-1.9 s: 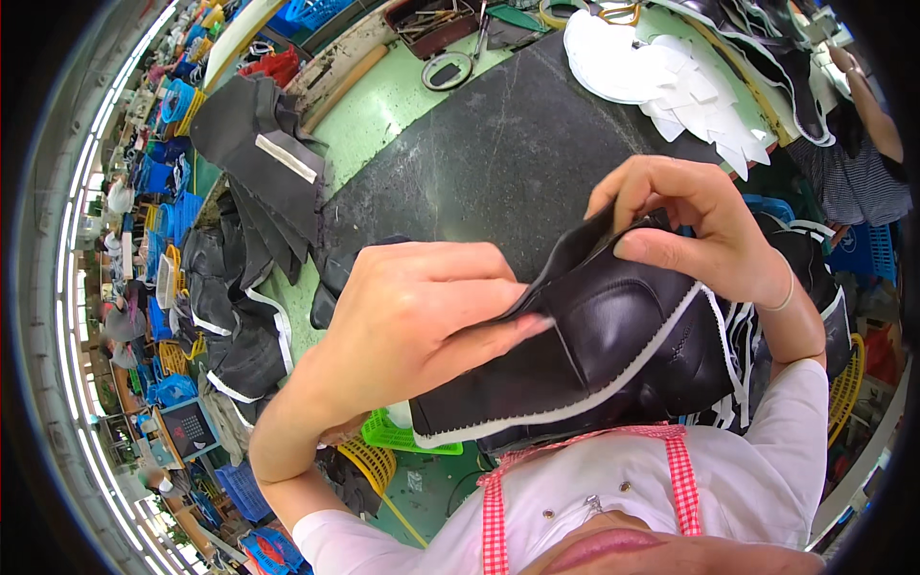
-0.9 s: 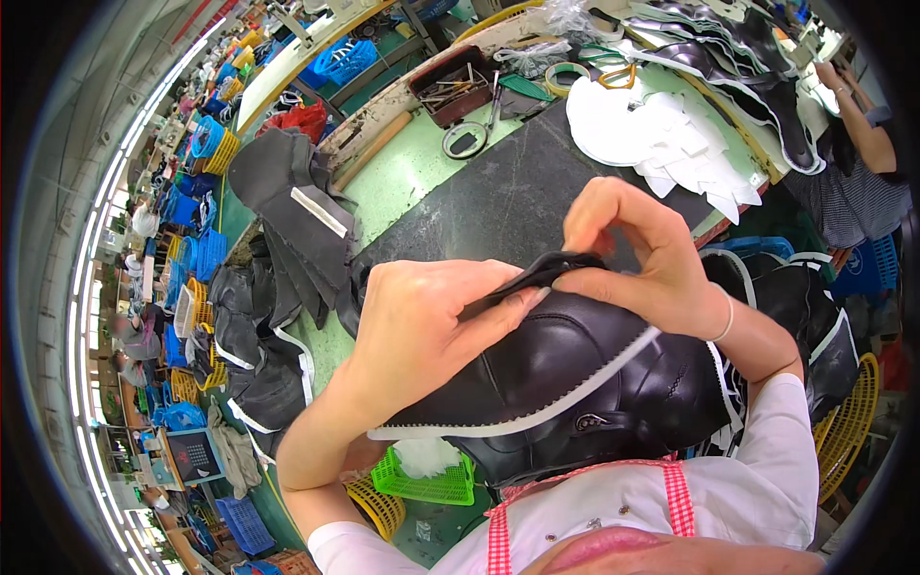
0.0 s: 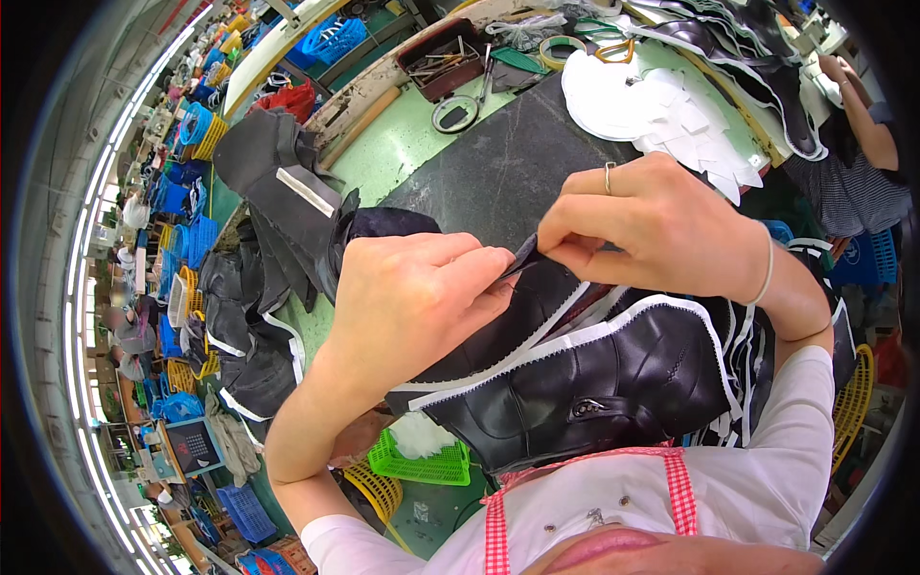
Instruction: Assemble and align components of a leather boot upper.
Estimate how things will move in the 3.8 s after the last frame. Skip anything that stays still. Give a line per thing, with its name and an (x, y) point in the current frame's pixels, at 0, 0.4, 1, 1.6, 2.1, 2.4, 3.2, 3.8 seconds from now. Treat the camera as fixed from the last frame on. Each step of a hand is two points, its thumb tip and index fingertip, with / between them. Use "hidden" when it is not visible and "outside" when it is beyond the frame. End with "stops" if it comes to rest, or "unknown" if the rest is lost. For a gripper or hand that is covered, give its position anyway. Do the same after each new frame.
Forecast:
black leather boot upper with fur lining: (496, 316) (498, 322) (481, 286) (436, 183) (447, 229) (444, 247) (441, 289) (453, 281)
left hand: (503, 288)/(493, 272) (493, 285)/(481, 271) (469, 240)/(431, 231) (361, 247)/(366, 243) (447, 282)/(406, 217) (440, 289)/(436, 231) (417, 261)/(400, 218) (427, 250)/(418, 234)
right hand: (571, 249)/(575, 236) (553, 252)/(545, 228) (536, 145)/(504, 60) (477, 217)/(455, 211) (513, 159)/(496, 114) (540, 209)/(505, 124) (535, 230)/(497, 210) (526, 277)/(512, 233)

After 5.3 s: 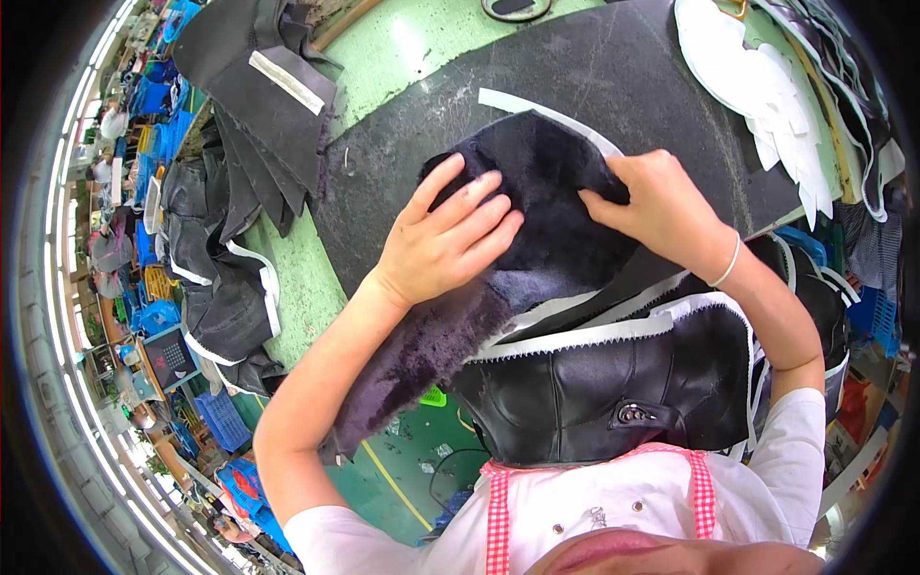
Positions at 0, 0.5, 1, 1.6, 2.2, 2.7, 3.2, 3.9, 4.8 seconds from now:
black leather boot upper with fur lining: (510, 244) (492, 228) (448, 259) (423, 266) (541, 120) (551, 104) (520, 215) (575, 388) (603, 392)
stack of black leather boot uppers: (604, 388) (604, 388) (604, 388) (604, 388) (604, 388) (604, 388) (604, 388) (604, 388) (602, 413)
left hand: (490, 237)/(513, 221) (462, 353)/(488, 282) (398, 363)/(422, 318) (364, 300)/(336, 232) (537, 274)/(502, 230) (546, 189)/(500, 197) (303, 154)/(339, 111) (442, 392)/(451, 390) (617, 382)/(629, 312)
right hand: (591, 200)/(621, 191) (551, 293)/(511, 255) (501, 319)/(461, 296) (472, 299)/(425, 272) (590, 195)/(609, 110) (599, 110)/(594, 127) (646, 107)/(647, 82) (578, 349)/(575, 325) (721, 399)/(715, 398)

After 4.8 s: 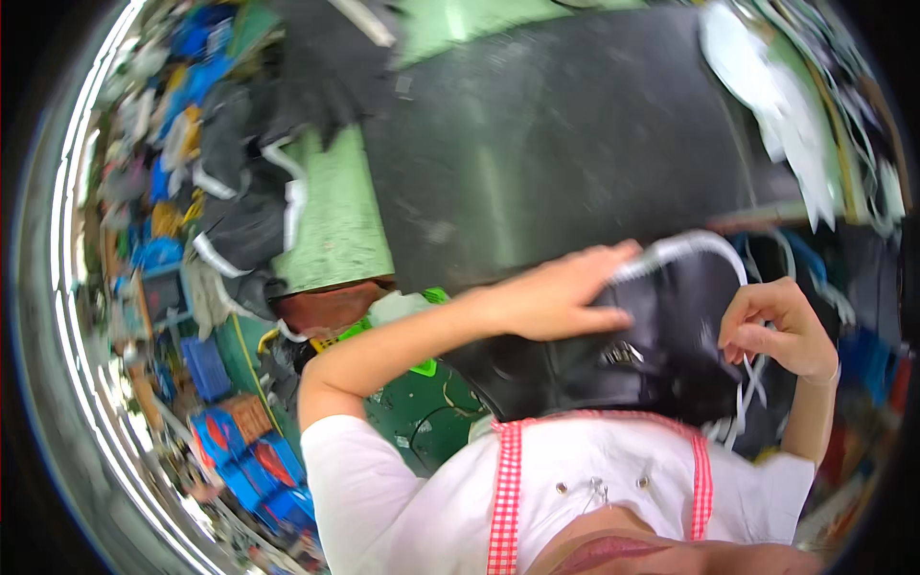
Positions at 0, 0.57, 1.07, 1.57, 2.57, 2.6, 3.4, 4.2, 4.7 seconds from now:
black leather boot upper with fur lining: (611, 338) (632, 339) (660, 307) (718, 495) hidden hidden hidden hidden hidden
stack of black leather boot uppers: (611, 352) (638, 376) (643, 330) (713, 470) (742, 366) stops
left hand: (627, 326)/(641, 263) (611, 269)/(589, 290) (613, 211)/(594, 227) (844, 479)/(859, 444) (714, 345)/(723, 338) (711, 345)/(720, 338) (601, 241)/(625, 234) (745, 151)/(741, 100) (254, 156)/(225, 146)
right hand: (730, 340)/(724, 343) (607, 437)/(575, 395) (645, 412)/(623, 334) (644, 567)/(664, 549) (596, 422)/(600, 423) (597, 424)/(599, 425) (800, 297)/(788, 288) (788, 74)/(784, 67) (734, 57)/(717, 48)

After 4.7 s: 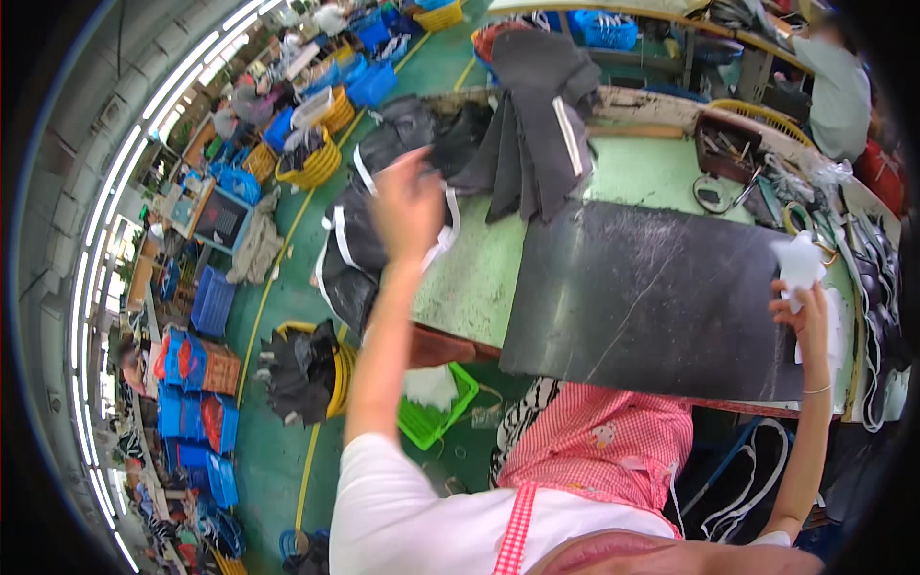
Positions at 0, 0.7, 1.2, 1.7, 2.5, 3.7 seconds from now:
black leather boot upper with white trim: (388, 201) (541, 86) (626, 262) stops
white crescent toe stiffener: (798, 266) (820, 280) (712, 290) (658, 316) (673, 326) (717, 325)
left hand: (459, 180)/(443, 153) (480, 95)/(479, 55) (624, 263)/(628, 281) (618, 318)/(606, 325) (628, 316)/(604, 337) (780, 367)/(806, 354)
right hand: (806, 289)/(798, 278) (829, 333)/(827, 312) (766, 316)/(754, 304) (696, 312)/(690, 310) (701, 303)/(696, 305) (832, 353)/(837, 346)

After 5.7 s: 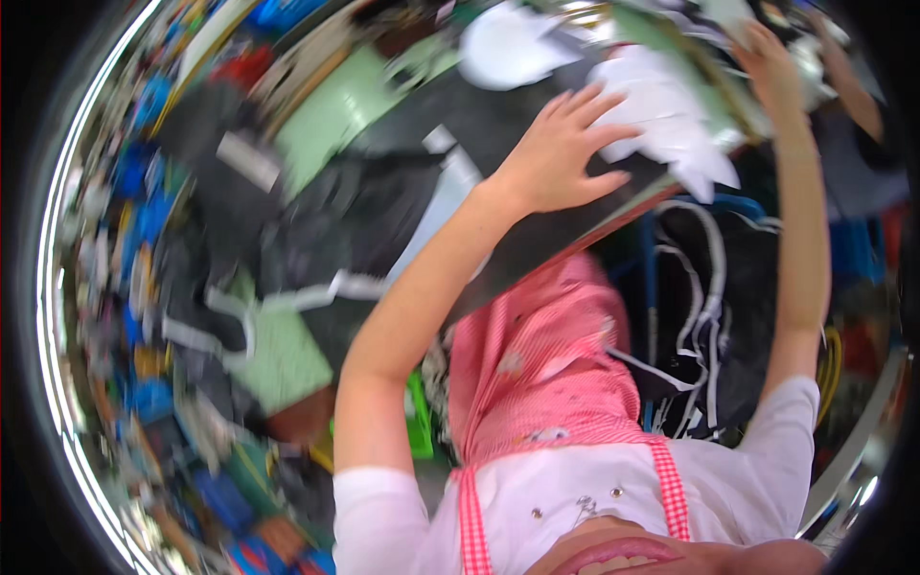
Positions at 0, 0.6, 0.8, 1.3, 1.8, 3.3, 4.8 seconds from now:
black leather boot upper with white trim: (359, 223) (434, 248) (432, 261) (432, 261) (432, 261) (415, 263) (445, 261)
white crescent toe stiffener: (443, 208) (556, 248) (560, 264) (560, 264) (560, 264) hidden hidden
white notched heel stiffener: (723, 17) (460, 104) (425, 184) (421, 270) (410, 276) hidden hidden
left hand: (605, 180)/(619, 135) (487, 295)/(440, 228) (325, 251)/(364, 240) (382, 274)/(384, 287) (403, 308)/(394, 263) (382, 237)/(410, 195) (426, 204)/(443, 137)
right hand: (742, 35)/(736, 21) (547, 106)/(519, 103) (494, 155)/(471, 142) (461, 243)/(487, 255) (448, 286)/(428, 262) (456, 147)/(418, 21) (472, 227)/(481, 200)

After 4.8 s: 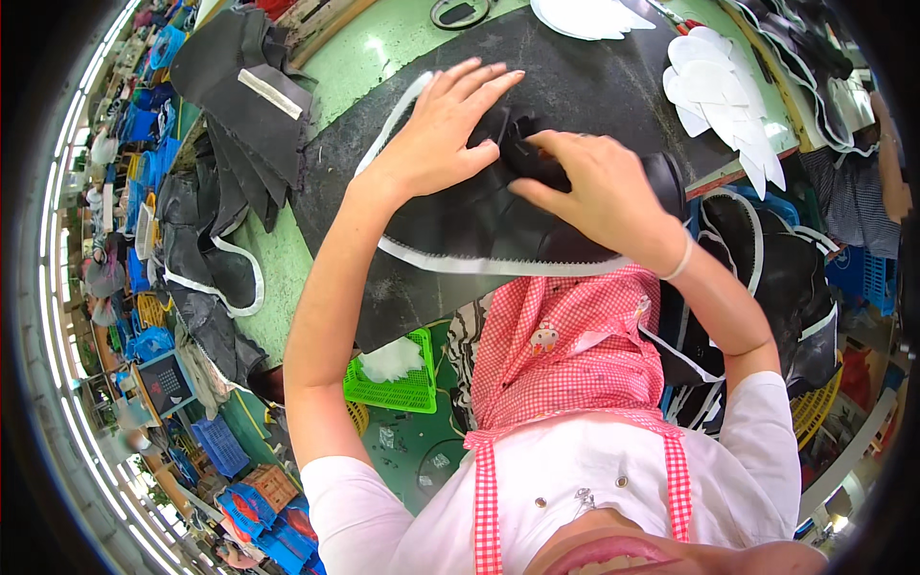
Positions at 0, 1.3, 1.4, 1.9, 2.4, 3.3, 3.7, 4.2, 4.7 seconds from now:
black leather boot upper with white trim: (503, 208) (536, 244) (536, 251) (634, 303) (602, 324) (582, 329) (561, 330) (576, 379) (578, 375)
grey boot lining with tape strip: (244, 89) (225, 51) (236, 44) (470, 143) (482, 156) (628, 147) (618, 154) (577, 199) (603, 193)
left hand: (484, 145)/(513, 76) (246, 21)/(242, 22) (228, 7)/(189, 11) (475, 116)/(483, 93) (381, 101)/(369, 100) (463, 230)/(479, 187) (458, 233)/(448, 204) (375, 306)/(394, 280) (490, 314)/(464, 275)
right hand: (536, 176)/(547, 149) (583, 136)/(574, 118) (577, 160)/(569, 142) (620, 232)/(631, 218) (574, 275)/(572, 256) (536, 206)/(546, 181) (529, 220)/(580, 189) (538, 301)/(602, 275) (546, 292)/(587, 263)

